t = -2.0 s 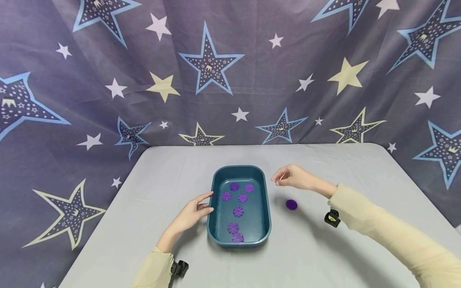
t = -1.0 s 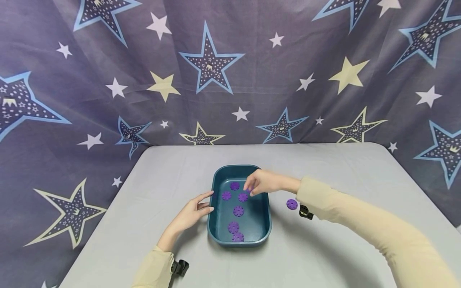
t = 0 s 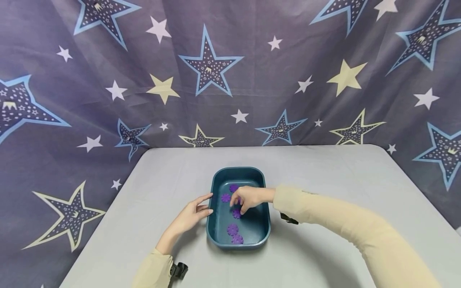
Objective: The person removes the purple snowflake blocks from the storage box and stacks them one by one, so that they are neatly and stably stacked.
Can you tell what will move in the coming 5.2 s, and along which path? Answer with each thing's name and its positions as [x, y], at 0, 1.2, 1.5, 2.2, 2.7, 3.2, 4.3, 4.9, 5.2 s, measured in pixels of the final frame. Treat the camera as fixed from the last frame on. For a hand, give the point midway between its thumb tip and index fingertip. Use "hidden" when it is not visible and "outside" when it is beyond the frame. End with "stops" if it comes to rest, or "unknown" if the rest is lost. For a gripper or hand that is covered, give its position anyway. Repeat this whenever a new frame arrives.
purple snowflake block: [237, 214] [237, 214] [237, 214] [239, 214] [239, 214] [238, 213] [249, 200] [265, 196] [274, 194]
right hand: [232, 210] [233, 215] [234, 215] [234, 216] [234, 215] [234, 209] [244, 194] [260, 190] [271, 189]

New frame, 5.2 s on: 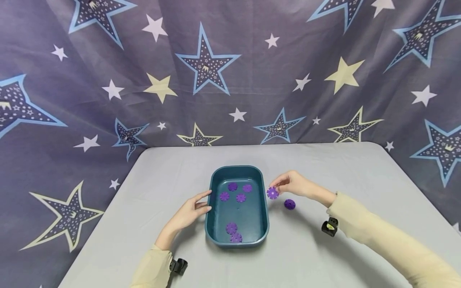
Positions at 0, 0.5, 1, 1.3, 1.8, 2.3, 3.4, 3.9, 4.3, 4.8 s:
purple snowflake block: [272, 193] [287, 196] [289, 200] stops
right hand: [269, 188] [284, 191] [287, 195] [287, 196] [286, 197] [286, 198] [286, 198] [286, 198] [286, 192] [277, 186]

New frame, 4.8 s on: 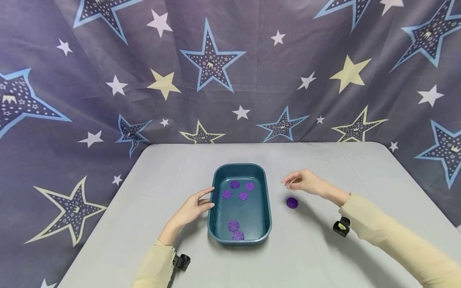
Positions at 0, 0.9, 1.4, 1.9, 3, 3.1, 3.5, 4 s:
right hand: [280, 185] [253, 194] [242, 205] [237, 214] [233, 232] [233, 233] stops

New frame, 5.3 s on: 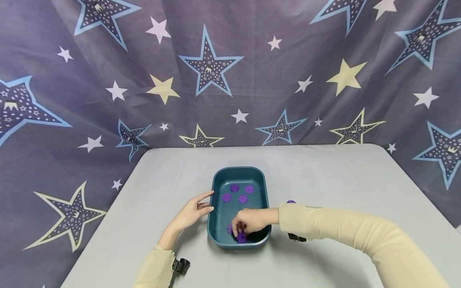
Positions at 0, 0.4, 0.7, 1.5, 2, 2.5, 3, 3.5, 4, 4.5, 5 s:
purple snowflake block: [242, 238] [242, 234] [243, 230] [247, 217] [253, 212] [264, 204] [277, 200] [287, 200] [291, 202] stops
right hand: [237, 233] [237, 227] [237, 223] [240, 211] [247, 207] [259, 199] [273, 195] [283, 195] [287, 196] stops

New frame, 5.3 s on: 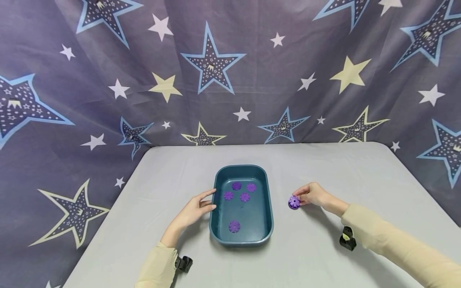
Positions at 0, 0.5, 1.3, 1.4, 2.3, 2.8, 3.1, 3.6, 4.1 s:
right hand: [291, 197] [290, 198] [289, 194] [288, 192] [260, 194] [245, 200] [241, 204] [236, 211] [233, 219]

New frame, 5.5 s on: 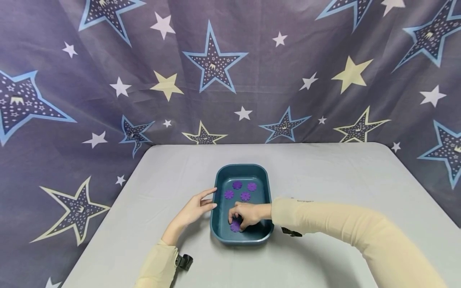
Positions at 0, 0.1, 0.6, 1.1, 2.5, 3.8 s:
purple snowflake block: [235, 226] [236, 226] [237, 225] [238, 224] [246, 211] [265, 197]
right hand: [231, 226] [231, 227] [233, 225] [234, 221] [239, 206] [260, 192]

